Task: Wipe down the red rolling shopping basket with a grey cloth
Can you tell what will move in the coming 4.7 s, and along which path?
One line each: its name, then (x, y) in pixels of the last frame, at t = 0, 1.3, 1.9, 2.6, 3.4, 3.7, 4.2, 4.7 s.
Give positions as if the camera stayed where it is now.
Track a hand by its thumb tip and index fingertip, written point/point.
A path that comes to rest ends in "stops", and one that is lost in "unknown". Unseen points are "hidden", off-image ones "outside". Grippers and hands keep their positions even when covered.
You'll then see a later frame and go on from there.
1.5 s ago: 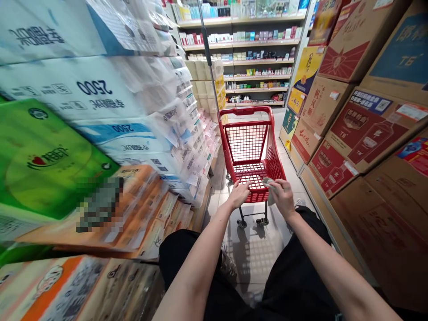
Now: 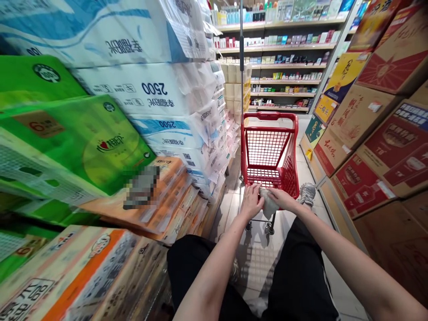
red rolling shopping basket: (269, 160) (275, 164) (275, 165) (271, 165) (275, 160) (277, 160) stops
grey cloth: (268, 204) (262, 205) (255, 206) (248, 207) (255, 197) (258, 202) (259, 199) (261, 196)
left hand: (263, 199)/(264, 185) (265, 204)/(265, 205) unknown
right hand: (268, 194)/(265, 192) (268, 190)/(271, 204) (267, 195)/(273, 207) (268, 194)/(276, 206) (271, 188)/(278, 198) (273, 189)/(280, 200) (274, 192)/(281, 202) (273, 195)/(279, 203)

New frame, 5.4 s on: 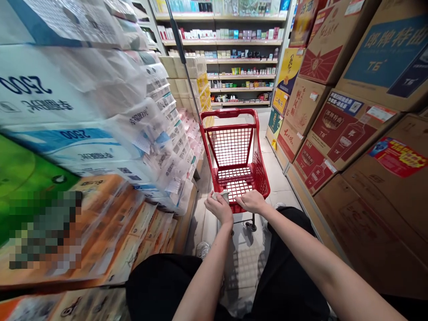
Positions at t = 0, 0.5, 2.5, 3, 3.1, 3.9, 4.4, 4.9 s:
red rolling shopping basket: (234, 161) (235, 162) (238, 156) (237, 158) (238, 158) stops
grey cloth: (222, 197) (219, 190) (228, 202) (230, 196) (232, 197) (247, 203) (256, 198) (249, 209)
left hand: (220, 195)/(214, 192) (217, 174)/(211, 171) (223, 201)/(221, 199) (238, 198)/(241, 194) (240, 203)/(244, 199) (223, 189)/(230, 181) (240, 190)/(241, 192) (247, 195)/(247, 192)
right hand: (235, 198)/(245, 204) (237, 199)/(247, 206) (243, 188)/(251, 196) (248, 180)/(240, 185) (247, 181)/(240, 185) (250, 198)/(249, 195) (261, 188)/(257, 185) (251, 193)/(253, 195)

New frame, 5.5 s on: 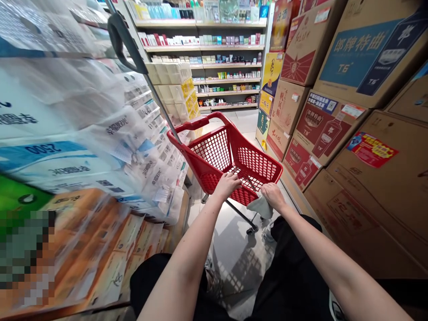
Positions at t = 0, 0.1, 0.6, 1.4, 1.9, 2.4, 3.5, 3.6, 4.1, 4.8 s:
red rolling shopping basket: (227, 162) (227, 163) (223, 165) (219, 172) (219, 172) (221, 174) (226, 173) stops
grey cloth: (261, 206) (262, 206) (264, 198) (268, 193) (240, 192) (253, 190) (267, 184) (267, 183) (226, 188) (273, 180)
left hand: (242, 187)/(240, 184) (244, 187)/(242, 185) (235, 183)/(237, 177) (213, 182)/(217, 180) (215, 182)/(218, 179) (205, 181)/(202, 182) (209, 180)/(209, 177) (207, 179)/(205, 179) (209, 179)/(207, 180) (213, 179)/(210, 180)
right hand: (262, 188)/(262, 192) (263, 187)/(262, 192) (267, 182)/(269, 186) (271, 184)/(267, 181) (237, 183)/(238, 181) (253, 181)/(256, 178) (268, 176)/(269, 172) (268, 176)/(267, 170) (226, 180)/(224, 171) (277, 174)/(277, 171)

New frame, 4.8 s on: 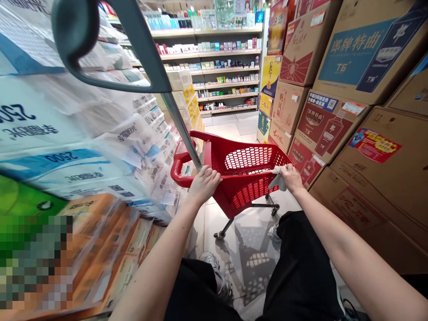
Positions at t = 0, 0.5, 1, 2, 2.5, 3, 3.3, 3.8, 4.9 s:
grey cloth: (278, 179) (280, 174) (234, 183) (261, 178) (239, 185) (243, 186) (229, 187) (226, 183) (253, 186)
left hand: (220, 179)/(217, 180) (221, 180)/(218, 181) (219, 180)/(217, 181) (223, 179)/(221, 181) (224, 178)/(223, 179) (210, 172)/(204, 166) (215, 172)/(210, 172) (216, 172)/(211, 172) (219, 173)/(215, 173)
right hand: (282, 173)/(281, 170) (276, 175)/(279, 174) (235, 180)/(236, 182) (262, 177)/(265, 176) (239, 184)/(240, 180) (242, 181)/(240, 176) (228, 182)/(226, 176) (229, 184)/(225, 182) (257, 182)/(257, 179)

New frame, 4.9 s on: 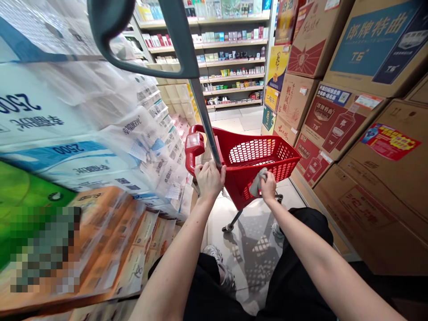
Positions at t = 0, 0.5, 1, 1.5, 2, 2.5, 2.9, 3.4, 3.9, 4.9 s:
grey cloth: (258, 182) (262, 184) (244, 201) (243, 184) (238, 201) (240, 193) (269, 186) (262, 187) (268, 183) (252, 191)
left hand: (225, 167)/(220, 168) (223, 168)/(219, 169) (225, 167)/(221, 167) (227, 168)/(222, 167) (222, 168)/(219, 167) (223, 167)/(219, 167) (224, 166)/(219, 163) (226, 167)/(214, 155) (224, 167)/(214, 155) (221, 167)/(211, 153)
right hand: (263, 178)/(263, 174) (267, 177)/(266, 172) (247, 192)/(243, 189) (250, 176)/(248, 177) (241, 192)/(239, 189) (248, 185)/(247, 182) (275, 179)/(274, 174) (266, 180)/(263, 176) (269, 174)/(267, 173) (252, 183)/(249, 182)

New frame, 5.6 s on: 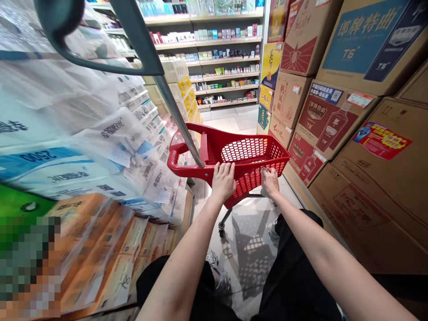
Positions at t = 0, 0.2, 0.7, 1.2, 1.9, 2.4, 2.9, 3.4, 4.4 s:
grey cloth: (265, 183) (264, 183) (270, 182) (270, 184) (269, 188) (267, 191) (301, 200) (282, 202) (252, 196)
left hand: (234, 178)/(236, 163) (236, 179)/(237, 164) (235, 181)/(236, 165) (235, 183)/(236, 167) (234, 183)/(236, 167) (234, 183)/(236, 167) (234, 189)/(236, 169) (228, 189)/(232, 170) (229, 188)/(232, 169)
right hand: (265, 177)/(263, 171) (263, 176)/(262, 173) (270, 174)/(268, 171) (271, 177)/(269, 173) (269, 180)/(267, 178) (265, 183)/(263, 181) (301, 189)/(295, 182) (283, 192)/(276, 184) (252, 189)/(250, 186)

